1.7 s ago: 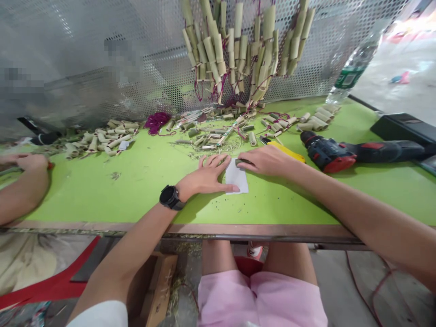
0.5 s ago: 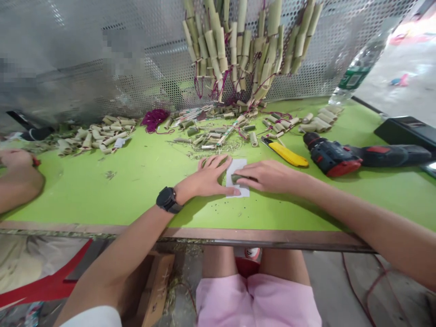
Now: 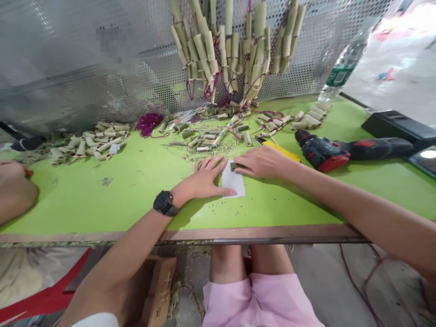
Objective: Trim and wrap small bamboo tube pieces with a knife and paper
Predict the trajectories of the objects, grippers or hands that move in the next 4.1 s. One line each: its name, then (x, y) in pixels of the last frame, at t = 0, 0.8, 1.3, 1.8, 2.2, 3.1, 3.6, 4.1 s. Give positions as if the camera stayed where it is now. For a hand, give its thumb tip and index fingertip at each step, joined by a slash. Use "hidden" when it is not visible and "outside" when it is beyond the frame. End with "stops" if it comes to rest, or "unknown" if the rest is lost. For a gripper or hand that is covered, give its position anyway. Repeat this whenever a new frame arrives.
short green bamboo tube piece: (236, 167) (238, 163) (237, 182) (235, 170) (240, 166) (239, 171) (238, 170) (237, 177)
right hand: (234, 169)/(239, 166) (237, 169)/(236, 169) (235, 178)/(232, 179) (236, 174)/(234, 173) (240, 170)/(238, 169) (239, 172)/(236, 170) (236, 170)/(234, 171) (239, 178)/(235, 178)

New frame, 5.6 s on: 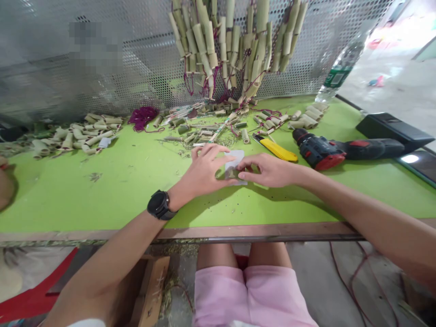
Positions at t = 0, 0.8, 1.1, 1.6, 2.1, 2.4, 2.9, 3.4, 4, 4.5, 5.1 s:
short green bamboo tube piece: (233, 173) (237, 161) (238, 162) (243, 148) (239, 154) (239, 157) (237, 160) (238, 161) (243, 152) (241, 155) (243, 162)
left hand: (239, 181)/(234, 162) (232, 163)/(230, 166) (233, 164)/(229, 168) (229, 158)/(225, 151) (237, 161)/(232, 161) (231, 156)/(229, 162) (230, 153)/(229, 156) (237, 161)/(229, 169) (237, 165)/(233, 155) (236, 163)/(232, 166) (214, 153)/(215, 140)
right hand: (238, 176)/(238, 179) (237, 166)/(234, 167) (236, 164)/(246, 169) (238, 151)/(242, 153) (235, 162)/(240, 154) (235, 164)/(237, 158) (235, 168)/(235, 166) (236, 164)/(237, 163) (240, 155)/(243, 159) (239, 160)/(243, 163) (242, 161)/(238, 168)

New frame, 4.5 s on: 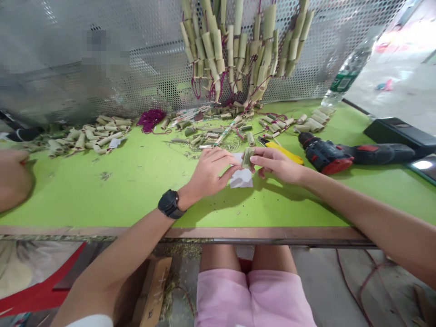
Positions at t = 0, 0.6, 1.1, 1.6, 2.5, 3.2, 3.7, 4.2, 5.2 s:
short green bamboo tube piece: (247, 158) (249, 164) (242, 172) (242, 162) (243, 171) (249, 161) (245, 171) (239, 181) (247, 165)
left hand: (242, 165)/(238, 168) (220, 155)/(221, 143) (243, 185)/(238, 165) (242, 183)/(237, 162) (246, 191)/(241, 163) (244, 192)/(239, 163) (245, 193)/(239, 163) stops
right hand: (245, 162)/(249, 166) (248, 163)/(244, 170) (243, 173)/(239, 171) (243, 166)/(240, 163) (243, 173)/(241, 170) (248, 168)/(245, 165) (245, 172)/(243, 171) (242, 178)/(242, 178) (246, 171)/(245, 171)

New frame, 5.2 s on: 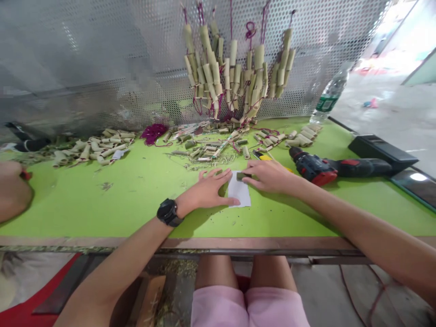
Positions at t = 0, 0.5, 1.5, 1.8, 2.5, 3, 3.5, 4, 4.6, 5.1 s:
short green bamboo tube piece: (243, 176) (236, 191) (243, 172) (238, 183) (247, 173) (253, 158) (236, 169) (237, 173) (240, 172) (242, 175)
left hand: (241, 201)/(234, 172) (242, 202)/(234, 172) (241, 202)/(233, 171) (242, 202)/(234, 172) (242, 201)/(235, 172) (242, 199)/(234, 171) (237, 174)/(232, 160) (237, 175)/(235, 167) (236, 174)/(235, 172) (238, 184)/(233, 173)
right hand: (242, 182)/(242, 181) (239, 187)/(239, 187) (242, 179)/(243, 180) (240, 185)/(243, 185) (245, 172)/(245, 176) (256, 160)/(257, 157) (242, 171)/(241, 175) (240, 174)/(235, 175) (239, 176)/(235, 172) (241, 179)/(235, 173)

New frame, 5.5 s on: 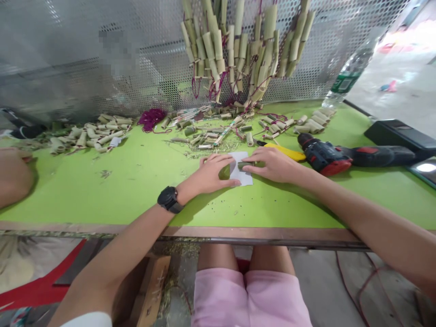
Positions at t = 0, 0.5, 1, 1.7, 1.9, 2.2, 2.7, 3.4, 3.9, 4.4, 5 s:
short green bamboo tube piece: (244, 166) (246, 163) (240, 174) (239, 169) (239, 177) (240, 174) (241, 170) (245, 170) (245, 167) (245, 173) (247, 169)
small white paper sheet: (240, 170) (241, 173) (242, 172) (241, 172) (241, 174) (241, 174) (240, 173) (240, 174) (241, 175) (241, 174) (243, 179)
left hand: (241, 184)/(237, 162) (241, 187)/(238, 166) (240, 190)/(237, 167) (241, 190)/(236, 167) (241, 190)/(236, 166) (241, 189)/(236, 166) (241, 189)/(237, 166) (242, 189)/(238, 166) (241, 189)/(237, 167) (241, 191)/(239, 169) (243, 193)/(240, 170)
right hand: (243, 169)/(239, 166) (244, 167)/(239, 164) (242, 172)/(235, 170) (241, 174)/(236, 171) (241, 172)/(237, 170) (241, 173)/(238, 171) (241, 175)/(239, 171) (236, 171)/(238, 171) (235, 170)/(240, 167) (236, 176)/(238, 175) (239, 170)/(240, 170)

